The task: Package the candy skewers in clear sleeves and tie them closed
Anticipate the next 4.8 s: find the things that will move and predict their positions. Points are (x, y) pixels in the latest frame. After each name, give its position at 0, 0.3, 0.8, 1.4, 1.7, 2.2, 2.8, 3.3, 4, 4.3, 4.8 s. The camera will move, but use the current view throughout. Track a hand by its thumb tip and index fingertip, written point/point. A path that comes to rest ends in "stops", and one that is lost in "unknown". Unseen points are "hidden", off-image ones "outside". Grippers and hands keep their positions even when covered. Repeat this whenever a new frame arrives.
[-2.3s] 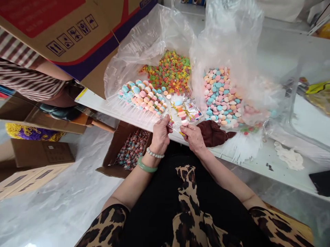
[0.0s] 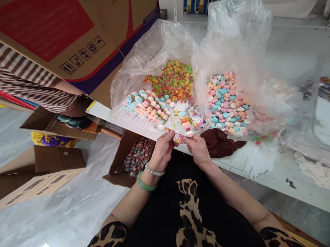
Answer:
candy skewer with blue top: (186, 124) (186, 129) (183, 121) (190, 123) (178, 133) (177, 136) (176, 137) (178, 135) (177, 136) (176, 137) (177, 135)
clear sleeve with colorful printed edge: (177, 137) (166, 128) (173, 134) (173, 130) (163, 127) (160, 127) (158, 127) (159, 126) (159, 126) (158, 127) (161, 129)
left hand: (174, 129)/(174, 133) (160, 123)/(162, 128) (170, 128)/(169, 129) (170, 127)/(170, 130) (160, 125)/(162, 127) (155, 125)/(158, 123) (158, 124)/(158, 122) (160, 126)/(159, 128) (155, 125)/(157, 124) (156, 125)/(156, 127) (161, 128)/(158, 132)
right hand: (183, 137)/(186, 141) (189, 140)/(192, 148) (178, 139)/(179, 137) (190, 137)/(190, 142) (188, 144)/(185, 145) (188, 144)/(184, 143) stops

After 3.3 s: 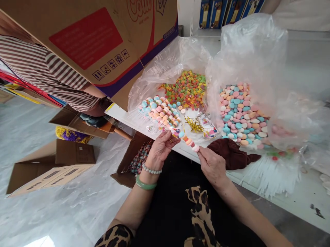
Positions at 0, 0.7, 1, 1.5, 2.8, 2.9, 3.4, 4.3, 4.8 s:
candy skewer with blue top: (189, 141) (187, 142) (186, 144) (188, 142) (184, 144) (184, 144) (185, 143) (183, 145) (184, 141)
clear sleeve with colorful printed edge: (171, 131) (170, 131) (170, 132) (172, 134) (175, 133) (177, 134) (177, 136) (177, 138) (185, 142)
left hand: (171, 131)/(170, 133) (167, 130)/(168, 129) (168, 130)/(167, 132) (172, 133)/(169, 136) (178, 136)/(179, 138) (180, 137)/(181, 139) (183, 142)/(184, 140) (180, 138)/(180, 134) (189, 142)/(191, 143)
right hand: (199, 151)/(195, 150) (200, 150)/(197, 149) (198, 151)/(195, 151) (199, 150)/(195, 150) (190, 154)/(195, 163) (190, 154)/(193, 162) (194, 151)/(190, 152) (191, 154)/(193, 162) (189, 151)/(188, 156)

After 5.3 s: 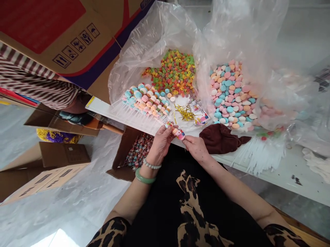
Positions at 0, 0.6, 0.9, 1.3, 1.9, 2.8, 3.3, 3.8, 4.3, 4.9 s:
candy skewer with blue top: (175, 130) (170, 128) (176, 125) (171, 128) (165, 130) (173, 126) (175, 125) (171, 126) (165, 124) (161, 126)
clear sleeve with colorful printed edge: (176, 131) (171, 128) (177, 127) (172, 129) (166, 131) (175, 127) (176, 128) (174, 128) (167, 126) (163, 127)
left hand: (173, 127)/(174, 125) (169, 124)/(170, 124) (177, 129)/(179, 131) (170, 125)/(171, 127) (156, 123)/(155, 123) (181, 132)/(181, 135) (183, 134)/(181, 136) (180, 131)/(181, 132) (176, 130)/(180, 126) (172, 129)/(175, 130)
right hand: (182, 139)/(186, 148) (185, 139)/(184, 143) (186, 136)/(184, 140) (183, 141)/(181, 145) (182, 142)/(181, 145) (182, 136)/(182, 140) (185, 136)/(181, 135) (181, 142)/(177, 144) (176, 132)/(177, 135) (172, 137)/(170, 137)

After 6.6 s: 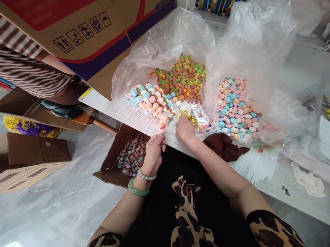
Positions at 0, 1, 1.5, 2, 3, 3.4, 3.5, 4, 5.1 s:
candy skewer with blue top: (163, 123) (169, 127) (166, 125) (165, 125) (166, 125) (170, 126) (172, 127) (175, 126) (165, 145)
clear sleeve with colorful printed edge: (163, 125) (169, 128) (165, 126) (165, 127) (165, 127) (169, 128) (172, 128) (175, 127) (166, 142)
gold twist tie: hidden hidden hidden hidden (180, 120) (168, 133) (169, 134) (170, 135) hidden
left hand: (165, 134)/(165, 139) (170, 134)/(169, 140) (165, 133)/(165, 139) (166, 133)/(165, 139) (166, 133)/(165, 139) (170, 134)/(168, 141) (172, 136)/(171, 142) (173, 134)/(171, 142) (165, 134)/(173, 145)
right hand: (181, 122)/(180, 121) (182, 134)/(179, 136) (180, 126)/(180, 125) (179, 130)/(178, 133) (183, 126)/(183, 125) (172, 136)/(172, 140) (174, 137)/(172, 140) (173, 138)/(174, 135) (168, 140)/(169, 146)

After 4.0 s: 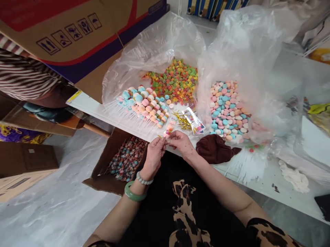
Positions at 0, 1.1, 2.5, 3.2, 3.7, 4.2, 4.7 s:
candy skewer with blue top: (169, 129) (159, 149) hidden hidden hidden hidden hidden
clear sleeve with colorful printed edge: (169, 130) (160, 146) hidden hidden hidden hidden hidden
pastel striped candy skewer: hidden hidden (173, 124) (187, 125) (181, 129) (176, 130) (176, 132)
white marshmallow: (171, 106) (171, 106) hidden (180, 116) (175, 120) (172, 123) (172, 126)
left hand: (166, 137)/(165, 145) (158, 138)/(167, 149) (160, 117)/(160, 121) (181, 109)/(180, 109) (173, 119)/(172, 116) (171, 122)/(170, 120) (174, 124)/(173, 124)
right hand: (167, 141)/(168, 139) (161, 144)/(162, 150) (178, 133)/(176, 133) (193, 134)/(190, 137) (189, 139)/(186, 142) (184, 140)/(181, 142) (182, 141)/(179, 142)

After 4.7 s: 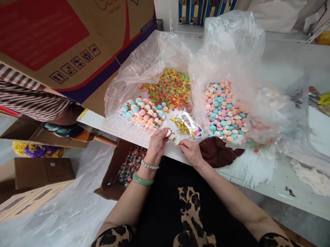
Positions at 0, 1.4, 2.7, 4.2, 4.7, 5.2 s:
pastel striped candy skewer: (173, 138) (197, 118) (194, 121) (184, 125) (186, 124) (187, 121)
white marshmallow: (169, 132) (193, 110) (190, 111) (180, 117) (182, 116) (185, 112)
clear sleeve with colorful printed edge: (191, 125) (191, 125) (183, 132) (177, 136) (182, 135) (181, 126)
left hand: (170, 130)/(169, 130) (204, 157)/(207, 157) (187, 126)/(184, 125) (169, 124)/(171, 126) (175, 127)/(180, 133) (180, 132)/(179, 133)
right hand: (180, 146)/(177, 147) (198, 127)/(197, 128) (192, 131)/(193, 130) (182, 137)/(184, 141) (183, 135)/(184, 140) (183, 135)/(185, 135)

